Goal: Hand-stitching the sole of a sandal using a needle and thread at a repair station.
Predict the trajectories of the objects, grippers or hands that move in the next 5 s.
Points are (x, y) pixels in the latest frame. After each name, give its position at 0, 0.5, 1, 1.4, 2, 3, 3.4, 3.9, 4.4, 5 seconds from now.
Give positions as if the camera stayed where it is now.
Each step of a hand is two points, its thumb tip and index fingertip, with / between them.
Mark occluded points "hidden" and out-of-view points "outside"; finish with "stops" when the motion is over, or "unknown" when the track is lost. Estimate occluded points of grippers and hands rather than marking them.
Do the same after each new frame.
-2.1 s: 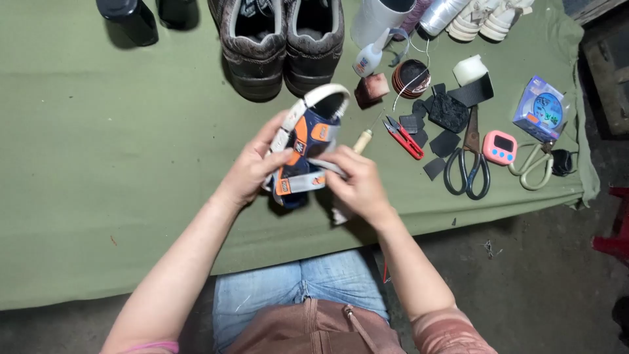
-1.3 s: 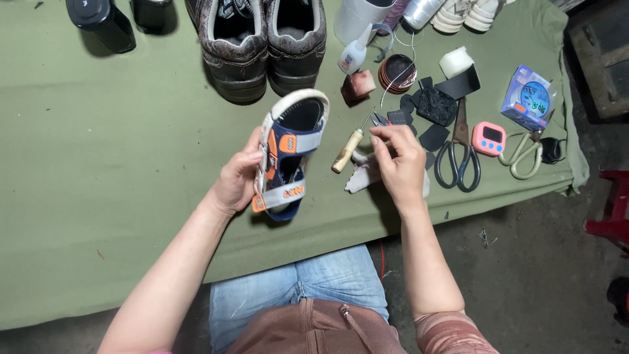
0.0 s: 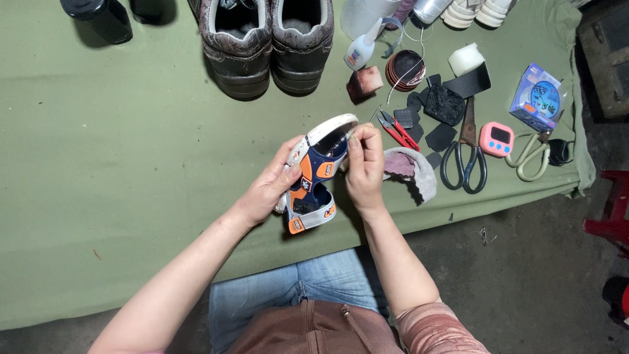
navy and orange child's sandal: (314, 173) (318, 178) (305, 167) (299, 162) (300, 166) (300, 166) (293, 160) (297, 165) (299, 167) (291, 154)
red thread snips: (399, 132) (399, 132) (396, 128) (424, 117) (359, 143) (386, 131) (373, 155) (354, 153) (373, 154) (382, 127)
left hand: (298, 170)/(311, 138) (304, 175)/(319, 145) (290, 158)/(303, 130) (278, 144)/(309, 138) (278, 146)/(313, 148) (280, 144)/(310, 144) (277, 151)/(289, 125) (276, 148)/(298, 132) (276, 147)/(303, 141) (272, 142)/(283, 119)
right hand: (355, 137)/(350, 142) (360, 147)/(356, 152) (390, 142)/(400, 122) (441, 116)/(428, 110) (351, 146)/(353, 120) (387, 136)/(374, 124) (359, 154)/(359, 135) (340, 145)/(344, 124) (362, 144)/(360, 130) (380, 132)/(385, 116)

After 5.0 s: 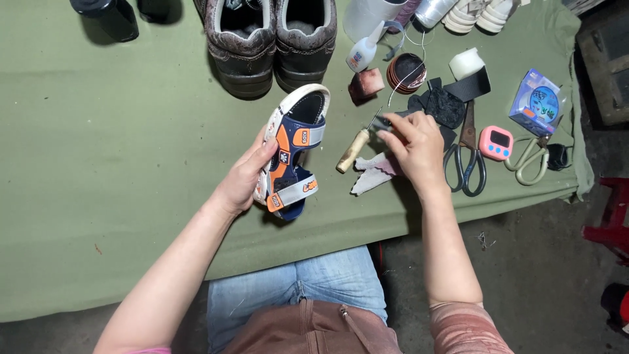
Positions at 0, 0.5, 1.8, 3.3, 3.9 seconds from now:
navy and orange child's sandal: (293, 152) (294, 152) (298, 172) (254, 116) (229, 110)
purple and grey cloth: (377, 172) (377, 172) (337, 129) (308, 182) (300, 180)
red thread snips: (384, 124) (395, 138) stops
left hand: (274, 140)/(286, 117) (278, 140)/(286, 116) (288, 148)/(307, 155) (226, 122)/(263, 104) (195, 116)/(234, 90)
right hand: (381, 133)/(386, 117) (370, 163)/(375, 143) (342, 120)/(338, 116) (290, 173)/(291, 169) (279, 182)/(284, 152)

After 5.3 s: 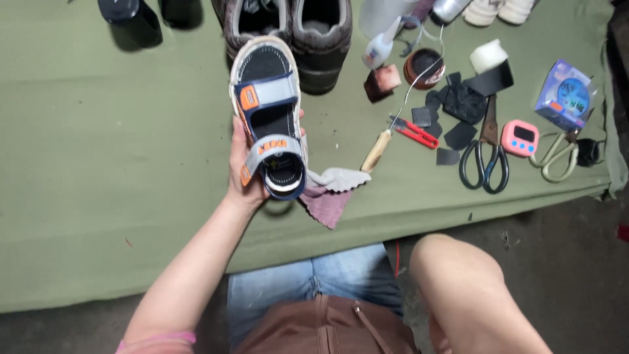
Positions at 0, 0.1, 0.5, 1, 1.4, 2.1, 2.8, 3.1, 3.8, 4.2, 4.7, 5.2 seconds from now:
navy and orange child's sandal: (270, 118) (269, 117) (269, 114) (275, 124) (277, 116) (310, 126) (315, 134) (315, 126) (310, 119) (318, 129) (326, 142) (338, 203)
wooden-handled awl: (376, 150) (376, 150) (376, 150) (376, 150) (376, 150) (376, 150) (376, 150) (376, 150) (381, 142) (412, 154) (407, 115) (365, 134)
left hand: (240, 120)/(284, 104) (238, 119)/(283, 103) (237, 118)/(278, 101) (262, 134)/(264, 106) (251, 123)/(266, 103) (306, 164)/(291, 105) (285, 133)/(294, 111) (272, 124)/(286, 110) (262, 121)/(276, 109) (285, 139)/(289, 116) (287, 142)/(302, 127) (318, 166)/(324, 133)
right hand: (345, 183)/(341, 153) (337, 205)/(332, 167) (315, 233)/(314, 185) (340, 121)/(325, 107) (338, 121)/(322, 118) (352, 143)/(344, 132) (320, 168)/(325, 143) (346, 161)/(353, 163) (377, 152)/(402, 118) (401, 159)/(407, 134) (382, 115)/(390, 98) (342, 148)/(343, 113)

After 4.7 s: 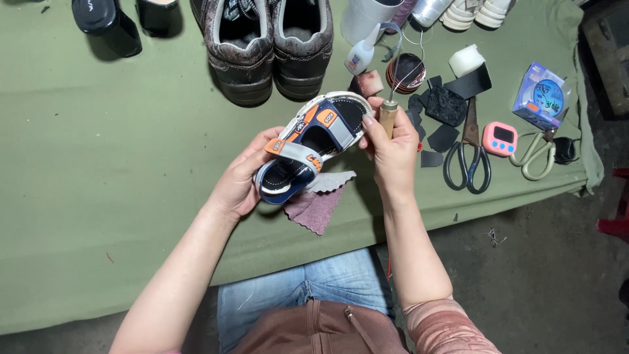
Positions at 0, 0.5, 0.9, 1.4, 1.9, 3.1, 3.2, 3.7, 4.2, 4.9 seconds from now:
navy and orange child's sandal: (310, 146) (325, 206) (318, 192) (319, 192) (321, 197) (326, 186) (324, 177) (332, 179) stops
wooden-handled awl: (388, 117) (346, 136) (349, 151) (343, 177) (346, 184) (335, 161) (335, 157) (343, 161) stops
white thread spool: (430, 10) (430, 10) (430, 10) (430, 10) (430, 10) (430, 10) (430, 10) (430, 10) (442, 0) (391, 53)
left hand: (271, 147)/(286, 131) (303, 169)/(308, 136) (298, 161)/(299, 139) (297, 164)/(300, 136) (301, 166)/(300, 146) (314, 167)/(312, 151) (314, 159)/(308, 139) (301, 156)/(294, 142) (280, 144)/(278, 134) (282, 146)/(273, 123)
right hand: (365, 117)/(372, 100) (326, 151)/(327, 116) (353, 156)/(344, 134) (345, 183)/(339, 162) (347, 189)/(341, 167) (334, 171)/(335, 153) (334, 165)/(334, 145) (364, 118)/(368, 95) outside (412, 67)/(380, 63)

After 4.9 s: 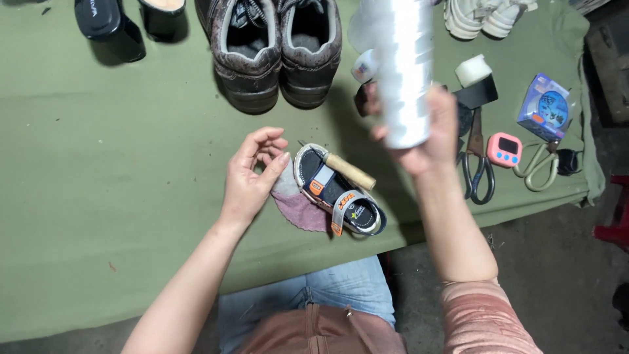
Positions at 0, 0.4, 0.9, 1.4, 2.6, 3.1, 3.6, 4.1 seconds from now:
navy and orange child's sandal: (338, 191) (338, 191) (338, 191) (338, 191) (324, 194) (322, 198) (316, 196) (312, 191)
wooden-handled awl: (349, 171) (349, 171) (349, 171) (349, 171) (339, 172) (340, 178) (336, 178) (332, 176)
white thread spool: (405, 69) (271, 163) (170, 117) (214, 124) (215, 137) stops
left hand: (289, 155)/(280, 132) (249, 152)/(273, 131) (212, 135)/(179, 119) (235, 155)/(193, 113) (291, 153)/(286, 134) (294, 154)/(294, 117) (295, 150)/(301, 143) (294, 145)/(299, 130)
right hand: (423, 80)/(390, 75) (297, 164)/(279, 152) (349, 124)/(337, 126) (387, 87)/(381, 90) (333, 179)/(330, 156) (331, 183)/(327, 157) (328, 183)/(324, 156) (326, 181)/(326, 154)

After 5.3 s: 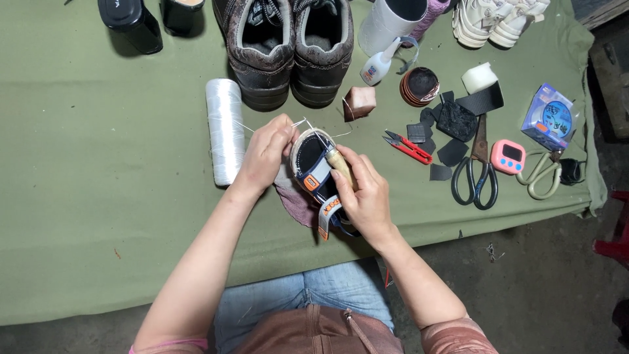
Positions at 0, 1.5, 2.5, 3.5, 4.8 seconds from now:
wooden-handled awl: (338, 164) (346, 191) (346, 165) (349, 139) hidden
left hand: (292, 124)/(293, 145) (305, 130)/(294, 138) (297, 138)/(293, 124) (304, 144)/(304, 125) (305, 148)/(307, 114)
right hand: (335, 170)/(337, 145) (324, 160)/(326, 162) (344, 173)/(345, 165) (349, 144)/(357, 137) (316, 130)/(311, 140)

